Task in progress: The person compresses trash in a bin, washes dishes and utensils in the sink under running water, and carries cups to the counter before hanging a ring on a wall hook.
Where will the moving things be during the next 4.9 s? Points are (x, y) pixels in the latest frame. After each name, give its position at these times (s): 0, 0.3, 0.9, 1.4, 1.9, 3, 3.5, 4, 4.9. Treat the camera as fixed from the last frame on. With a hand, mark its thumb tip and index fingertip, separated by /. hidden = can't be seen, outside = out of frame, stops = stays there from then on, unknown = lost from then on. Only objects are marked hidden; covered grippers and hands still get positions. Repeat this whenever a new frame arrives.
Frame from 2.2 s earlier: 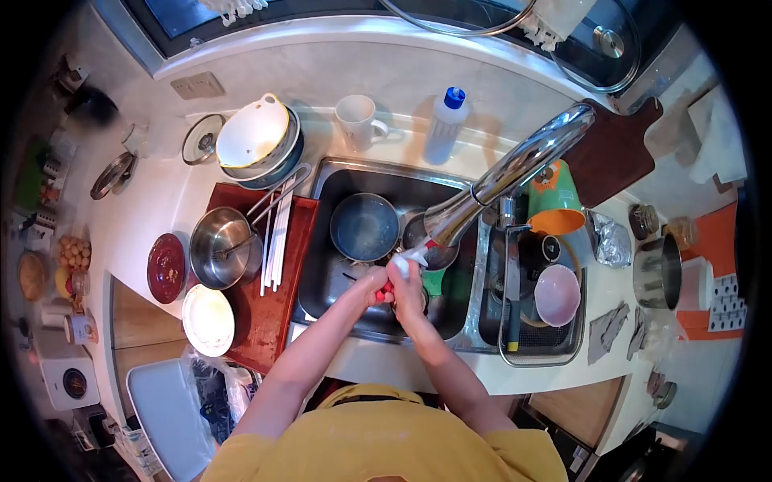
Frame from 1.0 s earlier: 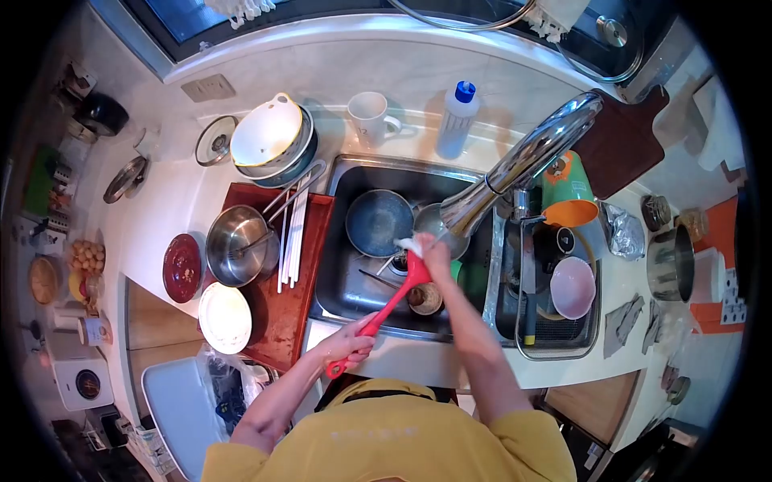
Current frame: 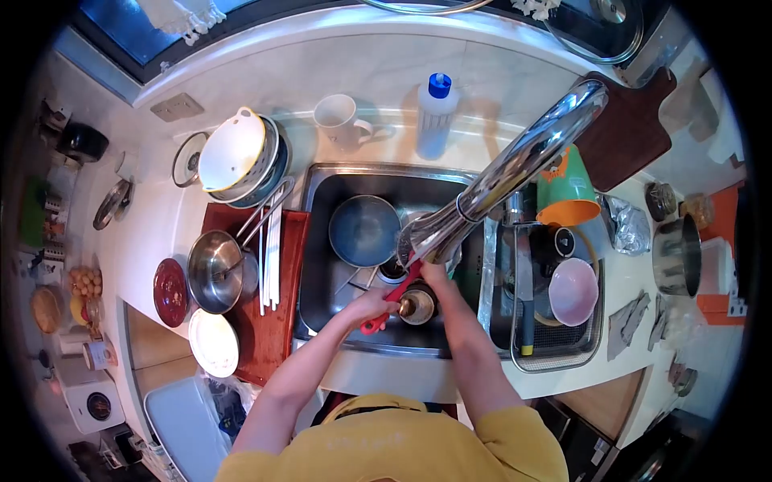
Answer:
red spatula: (401, 289) (399, 289) (379, 306) (376, 305) (400, 308) (421, 221) (398, 218) (380, 194) (432, 259)
white dishcloth: hidden hidden hidden hidden (426, 229) hidden (441, 269) (441, 266) (445, 312)
left hand: (400, 307)/(404, 295) (402, 300)/(405, 299) (371, 336)/(379, 316) (373, 336)/(377, 316) (401, 339)/(406, 325) (426, 245)/(435, 233) (378, 205)/(402, 209) (378, 205)/(389, 235) (435, 269)/(447, 263)
right hand: (422, 261)/(422, 250) (424, 258)/(430, 245) (422, 261)/(422, 253) (428, 255)/(429, 245) (403, 249)/(426, 233) (409, 245)/(417, 234) (423, 296)/(436, 266) (419, 288)/(431, 268) (473, 333)/(483, 321)

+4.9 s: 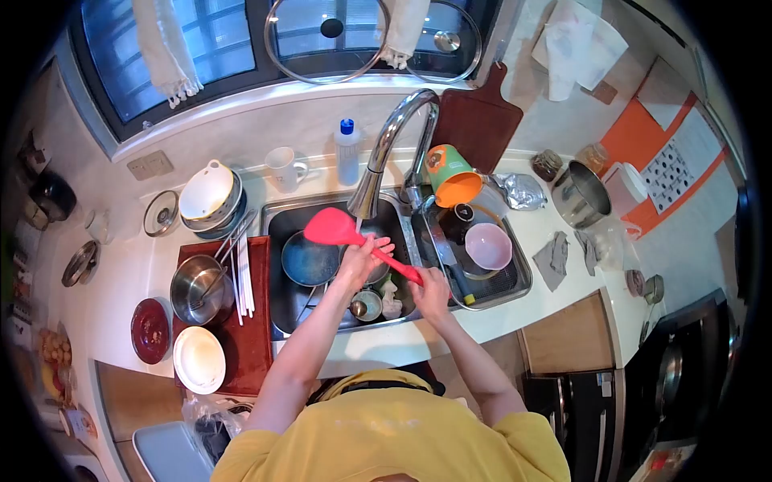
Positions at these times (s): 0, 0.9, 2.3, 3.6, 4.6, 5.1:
red spatula: (367, 246) (449, 253) (463, 258) stops
green and orange cup: (452, 176) (452, 176) (534, 154) (538, 164) stops
left hand: (367, 235)/(375, 234) (442, 285)/(438, 268) (412, 303)/(407, 302) (353, 251)/(359, 255) (391, 267)/(393, 260) (419, 283)/(418, 271)
right hand: (413, 282)/(416, 268) (496, 274)/(496, 266) (540, 173)/(538, 170) (391, 261)/(385, 261) (435, 259)/(428, 255) (539, 257)/(547, 252)

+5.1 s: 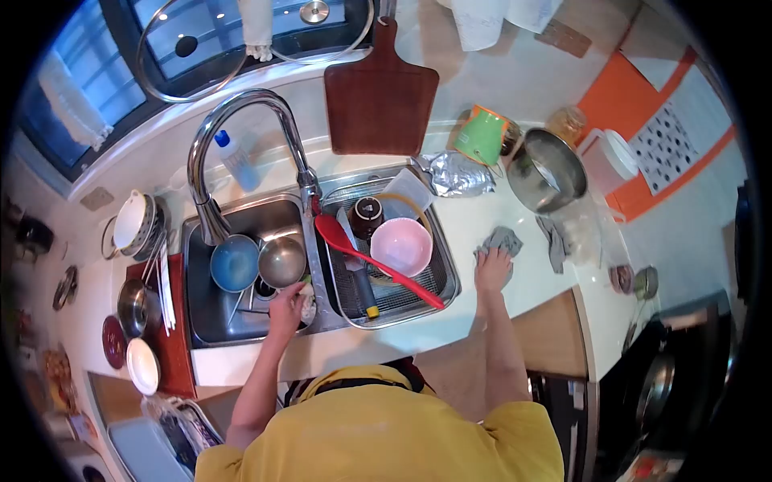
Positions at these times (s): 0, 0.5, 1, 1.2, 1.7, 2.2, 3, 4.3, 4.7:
red spatula: (374, 261) (374, 261) (374, 261) (374, 261) (374, 267) (343, 264) (351, 264) stops
tan rubber sealing ring: (396, 229) (389, 230) (398, 232) (403, 228) (400, 238) (402, 234) (398, 224) (465, 195) (464, 181)
pink bowl: (401, 247) (401, 247) (401, 247) (401, 247) (401, 247) (401, 247) (388, 288) (401, 275) (401, 275)
dark ceramic mug: (365, 216) (365, 216) (365, 216) (365, 216) (365, 216) (365, 216) (365, 216) (375, 217) (386, 216)
left hand: (302, 299)/(301, 286) (394, 307)/(392, 295) (380, 301)/(373, 287) (373, 300)/(365, 284) (415, 303)/(418, 291) (387, 301)/(385, 298) (381, 288)/(385, 296) (391, 235)/(376, 240) (373, 224)/(379, 233)
right hand: (478, 256)/(489, 248) (421, 217)/(424, 214) (411, 206)/(415, 208) (427, 203)/(430, 207) (419, 216)/(422, 216) (423, 212)/(425, 211) (407, 180)/(405, 179) (485, 155)/(484, 155) (502, 138)/(500, 138)

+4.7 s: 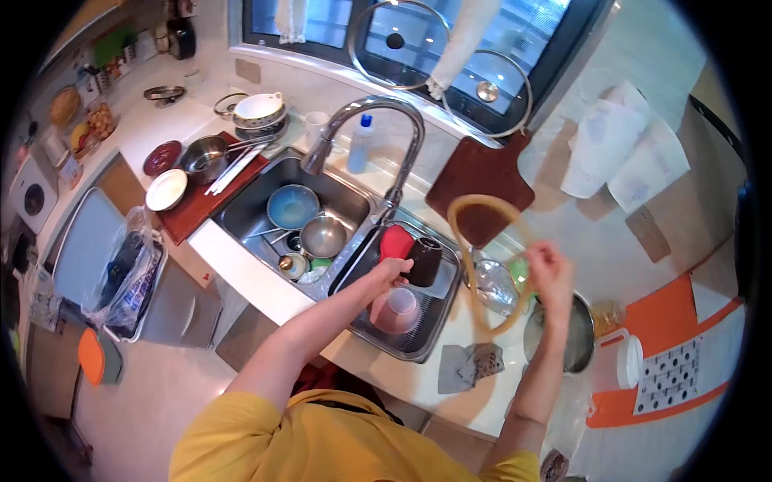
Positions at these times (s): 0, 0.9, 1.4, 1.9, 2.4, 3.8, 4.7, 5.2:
tan rubber sealing ring: (492, 264) (57, 340) hidden hidden hidden hidden hidden hidden
dark ceramic mug: (423, 261) (84, 378) hidden hidden hidden hidden hidden hidden
left hand: (410, 259)/(409, 269) (98, 386)/(104, 395) unknown
right hand: (536, 249)/(536, 250) (40, 308)/(39, 304) unknown

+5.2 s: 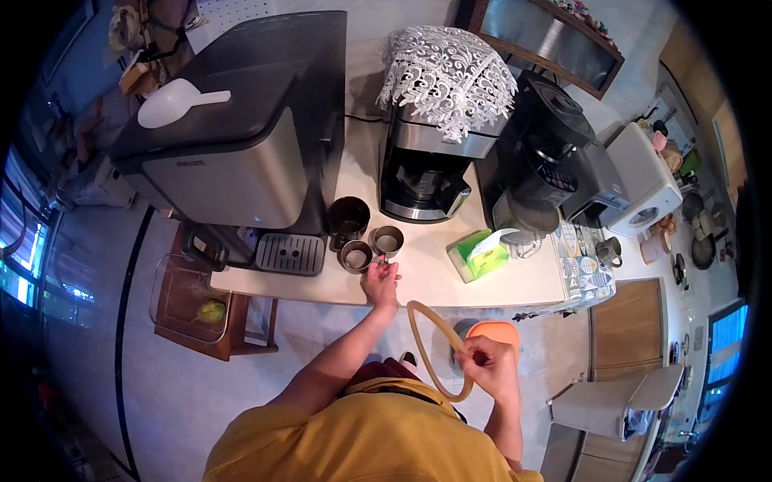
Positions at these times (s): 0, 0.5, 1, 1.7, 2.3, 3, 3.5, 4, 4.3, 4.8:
tan rubber sealing ring: (440, 351) (429, 355) (479, 413) (600, 470) hidden (700, 374) (709, 291) (682, 274) (684, 271) (701, 264)
small steel cup: (356, 255) (359, 256) (445, 319) (613, 419) (670, 388) (692, 335) (695, 289) (691, 270) (692, 266) (697, 263)
small steel cup: (387, 241) (391, 247) (440, 314) (581, 418) (642, 403) (671, 353) (678, 309) (676, 287) (678, 283) (683, 280)
left hand: (397, 264)/(386, 257) (392, 264)/(386, 265) (431, 329)/(427, 328) (575, 422)/(573, 419) (641, 400)/(640, 397) (671, 350)/(670, 347) (678, 305)/(677, 302) (677, 284)/(675, 281) (679, 281)/(677, 279) (683, 278)/(683, 275)
right hand: (459, 355)/(463, 350) (446, 364)/(449, 358) (493, 426)/(498, 421) (601, 478)/(604, 477) unknown

